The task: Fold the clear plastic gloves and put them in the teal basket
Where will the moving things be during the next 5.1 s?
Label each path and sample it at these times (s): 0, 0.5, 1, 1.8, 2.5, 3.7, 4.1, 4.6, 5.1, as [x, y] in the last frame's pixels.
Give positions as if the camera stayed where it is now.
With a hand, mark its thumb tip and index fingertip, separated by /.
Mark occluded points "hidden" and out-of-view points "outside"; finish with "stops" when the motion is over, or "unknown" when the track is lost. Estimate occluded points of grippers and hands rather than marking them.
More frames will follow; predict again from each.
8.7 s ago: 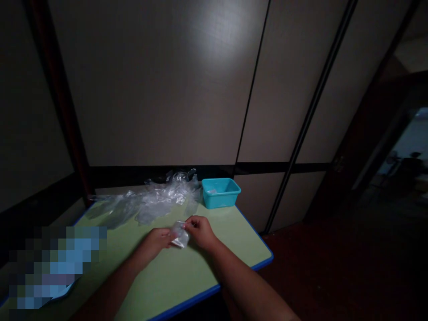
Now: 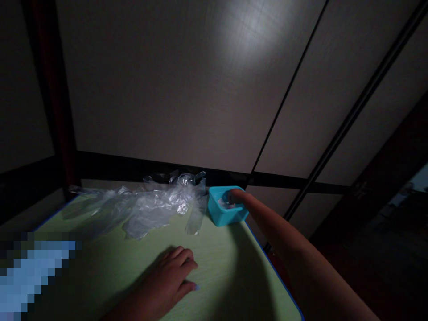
clear plastic glove: hidden hidden hidden hidden hidden [152, 282] [160, 285] [163, 256] [162, 283]
left hand: [194, 287]/[199, 274] [194, 286]/[198, 273] [195, 290]/[199, 274] [196, 285]/[197, 268] [171, 237]/[168, 233] [174, 251]/[158, 257] [181, 262]/[175, 261] [152, 228]/[154, 240] [165, 238]/[161, 243]

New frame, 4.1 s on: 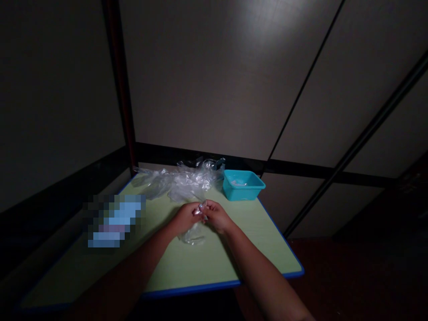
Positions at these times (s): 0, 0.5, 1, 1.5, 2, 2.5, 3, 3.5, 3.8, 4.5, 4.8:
clear plastic glove: [195, 226] [196, 211] [197, 226] [195, 226] [191, 227] [187, 229] [195, 224] [195, 226] [197, 226] [191, 220] [199, 221]
left hand: [208, 216]/[204, 216] [189, 191]/[190, 201] [197, 199]/[194, 203] [186, 190]/[188, 199] [188, 191]/[187, 200] [187, 191]/[187, 199] [194, 196]/[191, 199] [193, 202]/[190, 204] [193, 203]/[190, 205] [176, 193]/[176, 192] [199, 212]/[198, 214]
right hand: [200, 207]/[201, 212] [211, 197]/[210, 199] [205, 202]/[206, 207] [207, 200]/[208, 207] [206, 201]/[206, 208] [210, 197]/[209, 204] unknown

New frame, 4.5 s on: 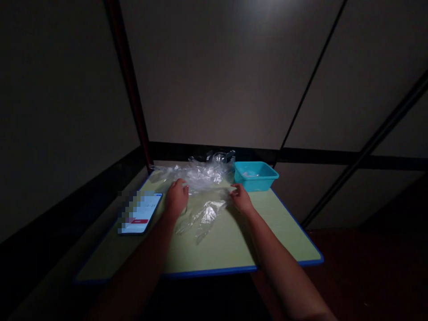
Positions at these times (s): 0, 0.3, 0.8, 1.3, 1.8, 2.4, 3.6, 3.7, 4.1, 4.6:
clear plastic glove: [206, 211] [214, 212] [213, 221] [210, 221] [216, 222] [217, 226] [215, 221] [215, 219] stops
left hand: [190, 187]/[190, 186] [213, 203]/[212, 206] [215, 223]/[215, 202] [206, 209]/[210, 200] [218, 223]/[218, 201] [217, 215]/[209, 197] [202, 223]/[195, 207] [201, 222]/[194, 207] [197, 218]/[186, 204] [194, 218]/[183, 204]
right hand: [232, 189]/[235, 185] [265, 175]/[253, 181] [218, 197]/[222, 202] [213, 210]/[224, 216] [218, 196]/[216, 198] [215, 202]/[215, 192] [231, 209]/[231, 197] [231, 209]/[232, 197] [231, 211]/[234, 199] unknown

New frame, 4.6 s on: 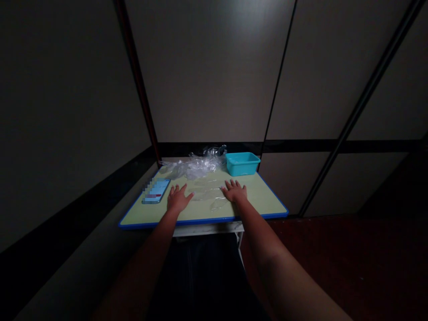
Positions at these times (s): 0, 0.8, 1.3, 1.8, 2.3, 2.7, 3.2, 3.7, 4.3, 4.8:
left hand: [193, 193]/[185, 185] [198, 196]/[188, 186] [198, 195]/[188, 186] [191, 193]/[189, 184] [189, 183]/[198, 177] [189, 184]/[190, 175] [190, 190]/[189, 189] [199, 190]/[204, 175] [193, 189]/[196, 179] [195, 193]/[193, 184]

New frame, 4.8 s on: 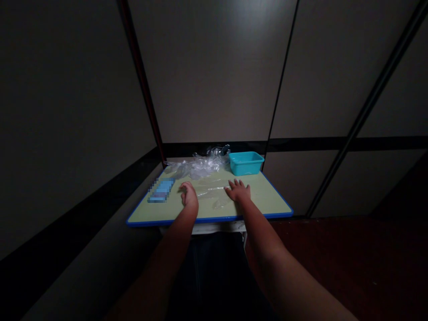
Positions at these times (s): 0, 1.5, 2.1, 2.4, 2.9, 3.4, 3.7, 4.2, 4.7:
clear plastic glove: [212, 192] [213, 191] [217, 196] [215, 194] [215, 201] stops

